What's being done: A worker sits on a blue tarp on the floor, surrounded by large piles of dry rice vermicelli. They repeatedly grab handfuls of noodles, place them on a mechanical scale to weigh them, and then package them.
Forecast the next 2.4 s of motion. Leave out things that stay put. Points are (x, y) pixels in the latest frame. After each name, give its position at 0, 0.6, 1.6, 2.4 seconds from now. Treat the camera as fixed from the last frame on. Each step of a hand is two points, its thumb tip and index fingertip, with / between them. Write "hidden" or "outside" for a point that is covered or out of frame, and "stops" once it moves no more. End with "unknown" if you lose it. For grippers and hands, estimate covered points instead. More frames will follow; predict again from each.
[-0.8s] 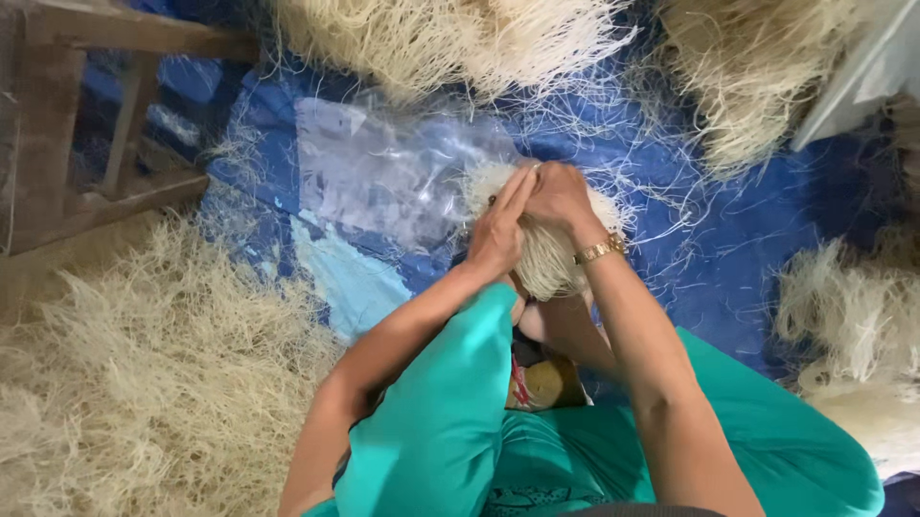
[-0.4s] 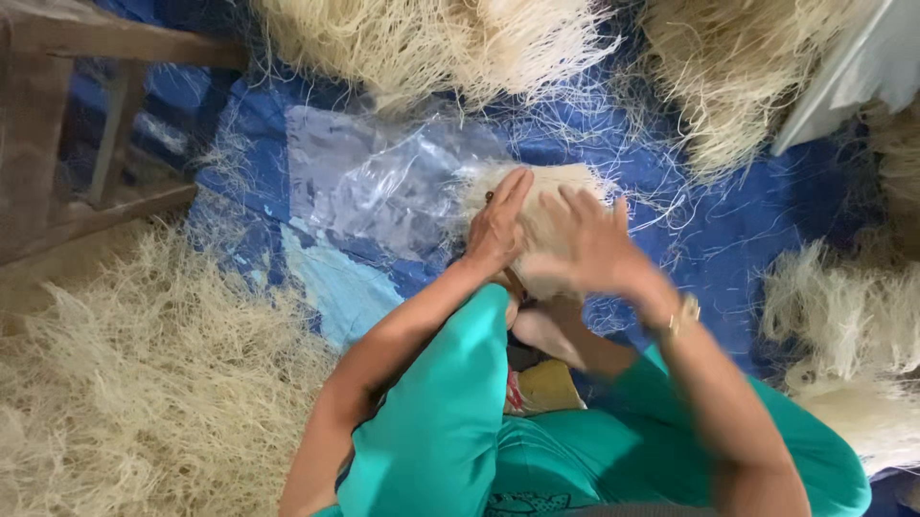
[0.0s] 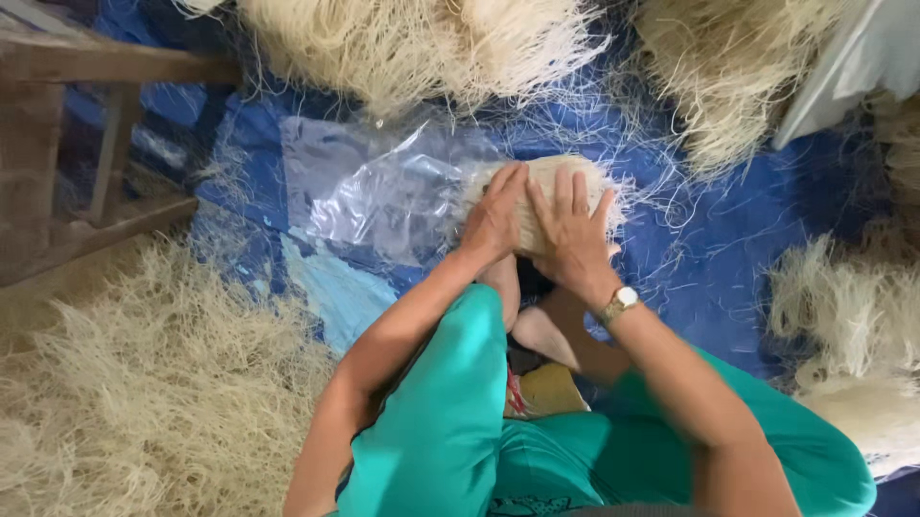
bundle of rice vermicelli: (543, 205) (540, 195) (518, 185) (520, 185)
left hand: (509, 217)/(521, 160) (515, 200)/(515, 201) (502, 236)/(503, 237) (488, 177)/(486, 178)
right hand: (532, 265)/(529, 181) (519, 226)/(529, 161) (512, 209)/(543, 150) (500, 215)/(542, 172)

